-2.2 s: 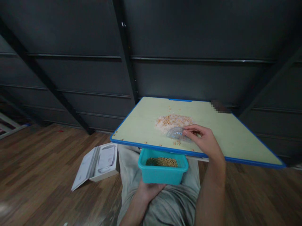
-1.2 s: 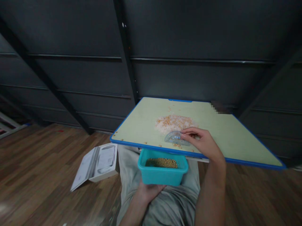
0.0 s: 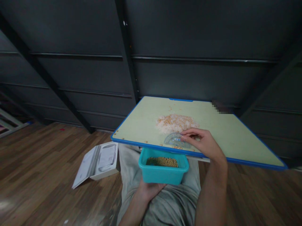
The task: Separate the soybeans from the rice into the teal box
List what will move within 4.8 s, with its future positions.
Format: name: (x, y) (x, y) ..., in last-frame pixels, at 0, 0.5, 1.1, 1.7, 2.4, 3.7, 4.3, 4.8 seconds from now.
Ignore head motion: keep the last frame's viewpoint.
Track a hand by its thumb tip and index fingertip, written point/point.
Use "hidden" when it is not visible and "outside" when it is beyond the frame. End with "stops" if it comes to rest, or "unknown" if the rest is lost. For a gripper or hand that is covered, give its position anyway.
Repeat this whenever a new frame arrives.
teal plastic box: (164, 166) (163, 166) (164, 165) (164, 166) (170, 171) (166, 168) (157, 164) (164, 166)
clear plastic protractor: (176, 140) (176, 140) (176, 141) (176, 142) (183, 140) (173, 142) (154, 136) (172, 134)
left hand: (157, 164)/(162, 160) (158, 163)/(161, 160) (158, 163)/(162, 159) (159, 162)/(163, 161) (162, 169)/(164, 169) (160, 162)/(166, 158) (150, 157)/(156, 151) (154, 160)/(159, 157)
right hand: (180, 138)/(180, 137) (180, 139)/(180, 138) (180, 139)/(179, 138) (181, 139)/(180, 138) (189, 138)/(189, 138) (177, 140)/(176, 139) (158, 135)/(156, 135) (178, 133)/(178, 135)

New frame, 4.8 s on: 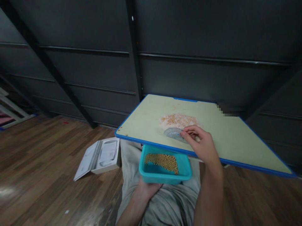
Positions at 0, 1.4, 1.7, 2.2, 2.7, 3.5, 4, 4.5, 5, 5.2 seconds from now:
clear plastic protractor: (176, 134) (180, 131) (182, 128) (187, 124) (188, 125) (186, 129) (182, 132) (179, 134) (172, 139) (169, 140)
left hand: (155, 158)/(161, 156) (154, 156)/(160, 157) (154, 157)/(160, 157) (155, 156)/(161, 156) (154, 156)/(161, 156) (157, 157)/(160, 156) (157, 157)/(161, 153) (157, 157)/(161, 154) (160, 156)/(165, 151) (160, 154)/(165, 150)
right hand: (182, 133)/(182, 134) (188, 133)/(185, 132) (190, 130)/(187, 129) (195, 127)/(194, 125) (194, 128)/(191, 125) (192, 130)/(189, 126) (188, 132)/(186, 129) (185, 134)/(184, 132) (178, 139)/(175, 136) (176, 141)/(172, 139)

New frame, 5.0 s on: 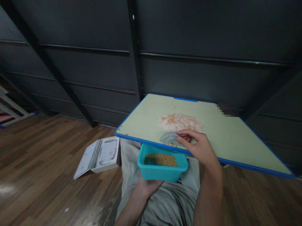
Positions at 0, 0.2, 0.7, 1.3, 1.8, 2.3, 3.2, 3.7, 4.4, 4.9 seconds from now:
teal plastic box: (162, 163) (162, 163) (162, 163) (162, 163) (162, 163) (162, 163) (167, 168) stops
clear plastic protractor: (171, 139) (169, 139) (176, 132) (178, 130) (176, 133) (173, 141) (203, 122) (201, 121) (197, 122) (198, 124)
left hand: (159, 155)/(164, 150) (160, 154)/(165, 149) (157, 157)/(162, 154) (157, 159)/(160, 153) (157, 159)/(161, 156) (156, 156)/(163, 152) (159, 163)/(161, 160) (160, 162)/(163, 161) (157, 160)/(163, 162) (159, 162)/(160, 164)
right hand: (178, 138)/(175, 136) (175, 140)/(172, 139) (184, 133)/(180, 133) (186, 131)/(182, 129) (184, 133)/(179, 131) (180, 140)/(178, 140) (207, 125)/(208, 124) (204, 126)/(206, 128) (200, 126)/(202, 127) (204, 126)/(204, 125)

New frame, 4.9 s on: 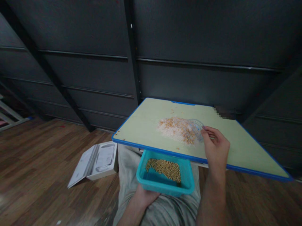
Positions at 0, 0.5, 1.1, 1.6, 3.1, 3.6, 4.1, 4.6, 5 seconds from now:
clear plastic protractor: (196, 127) (191, 130) (186, 133) (183, 135) (177, 141) (177, 142) stops
left hand: (158, 167)/(159, 170) (157, 165)/(161, 167) (157, 164)/(164, 164) (158, 166)/(161, 168) (157, 165)/(162, 165) (158, 166)/(162, 166) (157, 164)/(162, 162) (157, 165)/(162, 162) (158, 166)/(162, 166)
right hand: (202, 129)/(202, 128) (196, 131)/(196, 130) (190, 132)/(190, 130) (189, 134)/(187, 131) (185, 139)/(180, 136) (185, 140)/(179, 138) (184, 141)/(179, 139) stops

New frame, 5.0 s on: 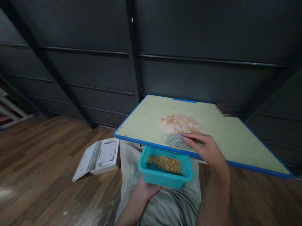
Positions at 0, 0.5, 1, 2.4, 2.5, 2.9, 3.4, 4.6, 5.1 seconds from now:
clear plastic protractor: (176, 141) (177, 139) (184, 130) (180, 133) (179, 134) (178, 136) (177, 139) (177, 140) (176, 142)
left hand: (159, 162)/(163, 162) (158, 161)/(163, 161) (159, 162)/(163, 161) (157, 159)/(164, 160) (158, 160)/(164, 160) (158, 161)/(163, 159) (158, 160)/(162, 161) (158, 160)/(164, 158) (158, 158)/(163, 155)
right hand: (184, 139)/(179, 137) (184, 137)/(179, 136) (191, 131)/(188, 129) (187, 133)/(185, 132) (187, 134)/(185, 132) (186, 135)/(183, 133) (185, 138)/(182, 136) (184, 139)/(181, 138) (183, 140)/(181, 138)

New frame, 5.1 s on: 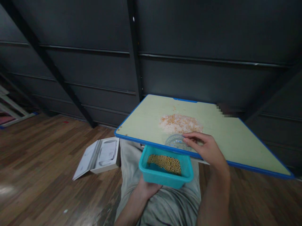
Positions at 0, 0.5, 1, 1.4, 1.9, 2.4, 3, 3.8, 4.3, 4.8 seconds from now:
clear plastic protractor: (177, 141) (180, 131) (185, 131) (182, 134) (184, 134) (185, 133) (183, 135) (183, 134) (183, 136) (182, 139)
left hand: (158, 158)/(164, 154) (159, 160)/(163, 158) (158, 161)/(162, 161) (160, 164)/(161, 162) (159, 162)/(162, 162) (159, 160)/(163, 159) (159, 160)/(163, 159) (160, 161)/(164, 159) (160, 163)/(164, 159) (159, 163)/(166, 162)
right hand: (184, 139)/(182, 138) (188, 131)/(186, 131) (191, 131)/(191, 131) (189, 133)/(188, 133) (190, 134)/(190, 134) (191, 133)/(192, 134) (189, 135)/(192, 136) (190, 133)/(191, 135) (189, 135)/(190, 137) (188, 138)/(188, 138)

